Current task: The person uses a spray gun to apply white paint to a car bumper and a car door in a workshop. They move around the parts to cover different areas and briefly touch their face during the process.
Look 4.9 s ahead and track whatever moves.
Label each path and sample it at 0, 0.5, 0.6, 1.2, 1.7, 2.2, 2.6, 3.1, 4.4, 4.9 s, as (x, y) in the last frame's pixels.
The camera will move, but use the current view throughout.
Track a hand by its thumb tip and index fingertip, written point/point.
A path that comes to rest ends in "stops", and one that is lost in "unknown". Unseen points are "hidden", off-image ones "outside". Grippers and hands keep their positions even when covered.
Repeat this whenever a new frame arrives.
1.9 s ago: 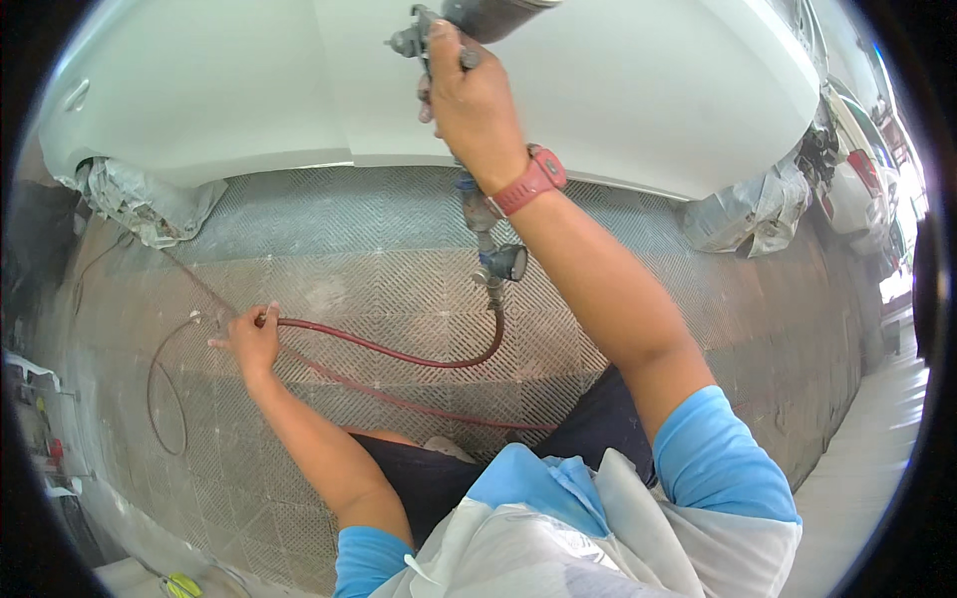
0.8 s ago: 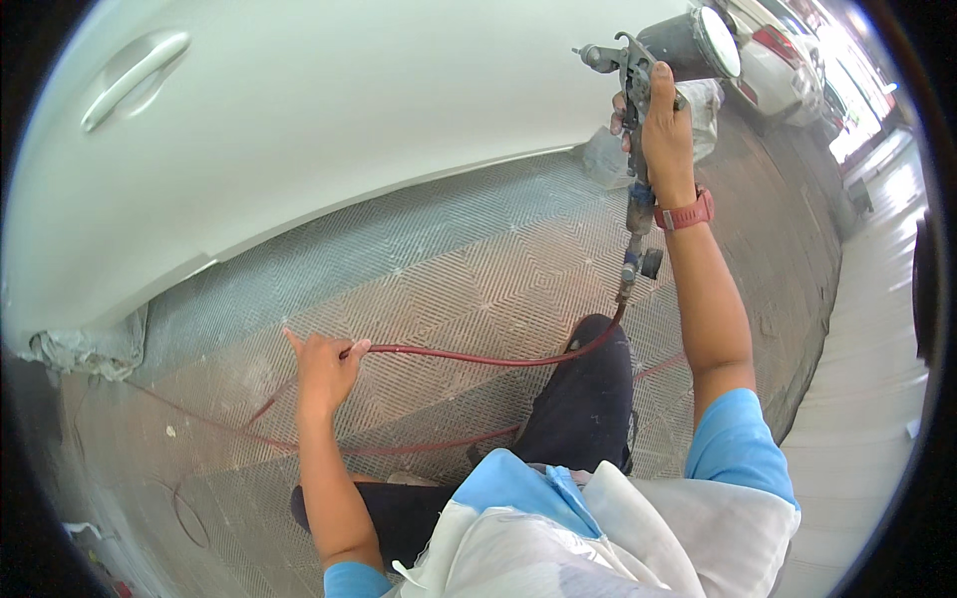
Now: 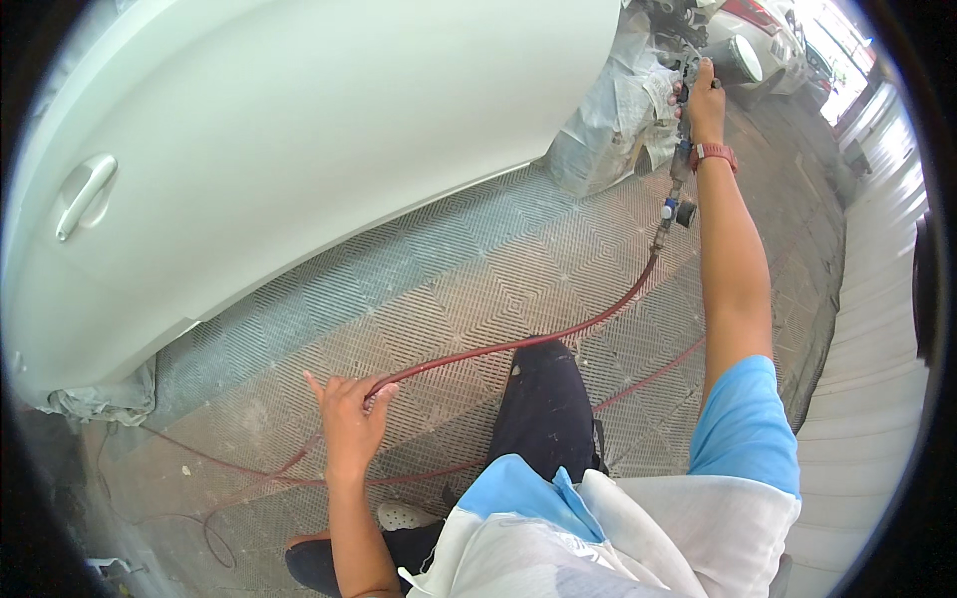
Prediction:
paint spray gun: (703, 78) (604, 61) (543, 66) (138, 251) (68, 296) (222, 117) (566, 17) (632, 90) (111, 213) (70, 217)
red air hose: (523, 342) (419, 370) (394, 388) (268, 454) (256, 476) (320, 427) (423, 406) (497, 395) (318, 570) (299, 572)
left hand: (392, 389)/(385, 382) (290, 423)/(285, 418) (274, 440)/(267, 434) (227, 535)/(226, 534) (229, 555)/(228, 556) (238, 482)/(233, 482) (294, 457)/(285, 455) (357, 495)/(347, 488) outside outside
right hand: (704, 58)/(680, 78) (616, 46)/(575, 68) (554, 49)/(511, 76) (126, 270)/(132, 248) (50, 296)/(64, 293) (203, 116)/(224, 136) (581, 8)/(535, 38) (631, 71)/(610, 98) (86, 236)/(116, 227) (54, 223)/(76, 241)

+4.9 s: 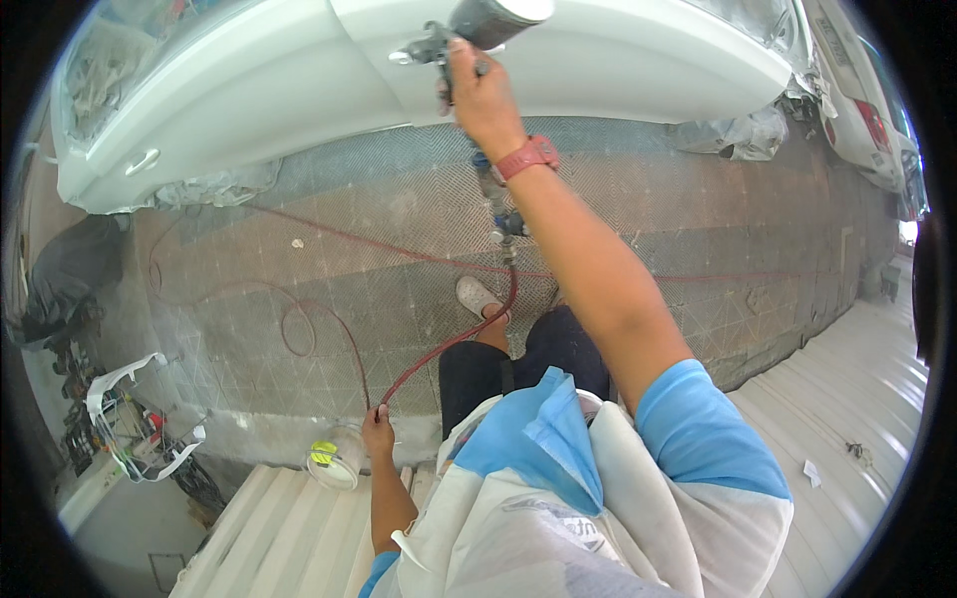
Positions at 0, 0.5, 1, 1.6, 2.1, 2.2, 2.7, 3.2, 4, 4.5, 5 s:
paint spray gun: (461, 45) (729, 101) (801, 138) (829, 138) (766, 83) (737, 67) (500, 7) outside (801, 95) (828, 111) (804, 69)
red air hose: (449, 342) (560, 318) (650, 299) (668, 250) (603, 314) (572, 322) (485, 341) (483, 324) (648, 298) (706, 261) (686, 274)
left hand: (383, 405)/(381, 408) (458, 353)/(449, 356) (560, 319)/(549, 320) (582, 300)/(569, 302) (495, 345)/(484, 350) (475, 358)/(466, 362) (415, 403)/(413, 403) (415, 399)/(414, 399) (541, 319)/(531, 319) (611, 289)/(599, 290) (578, 296)/(567, 296)
right hand: (450, 45)/(436, 59) (734, 100)/(706, 101) (803, 137)/(783, 138) (830, 125)/(813, 130) (771, 77)/(744, 91) (742, 61)/(712, 75) (490, 5)/(481, 23) outside/(419, 1) (804, 92)/(781, 94) (828, 103)/(812, 111) (806, 55)/(790, 68)

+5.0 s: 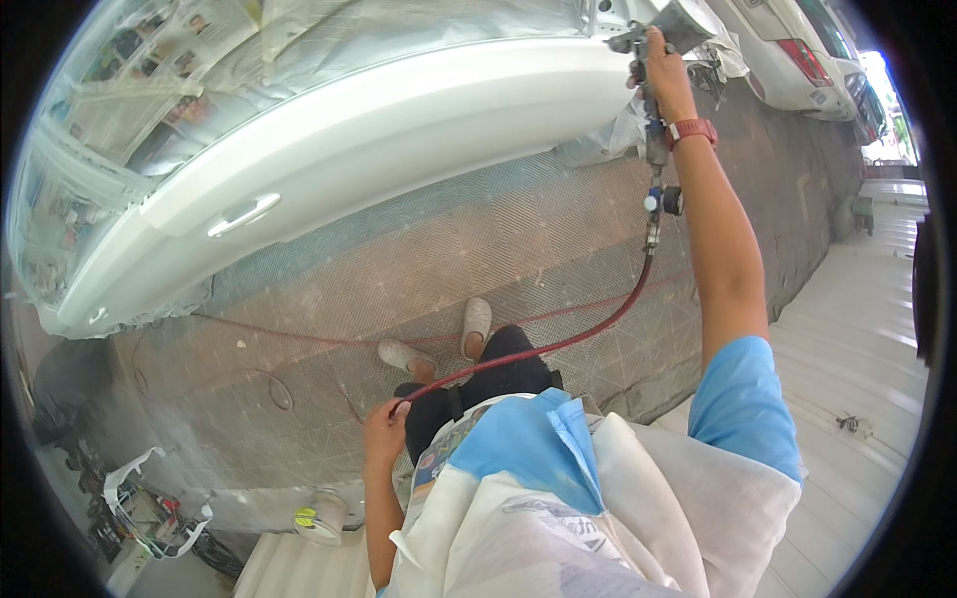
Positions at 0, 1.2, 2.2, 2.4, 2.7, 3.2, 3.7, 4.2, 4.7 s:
paint spray gun: (653, 48) (116, 210) (572, 504) (547, 534) (478, 523) (338, 498) (221, 468) (191, 482) (197, 494)
red air hose: (535, 351) (378, 396) (368, 432) (392, 522) (391, 556) (322, 520) (261, 528) (242, 516) (230, 512)
left hand: (407, 403)/(403, 402) (327, 466)/(333, 466) (305, 415)/(294, 399) (386, 461)/(385, 438) (436, 529)/(456, 511) (338, 512)/(350, 486) (220, 475)/(230, 461) (193, 486)/(202, 488) (195, 496)/(199, 493)
right hand: (649, 27)/(634, 55) (93, 210)/(124, 223) (556, 499)/(583, 482) (528, 529)/(561, 520) (442, 544)/(465, 521) (313, 545)/(344, 517) (375, 548)/(385, 549) (397, 460)/(420, 449) (254, 419)/(267, 405)

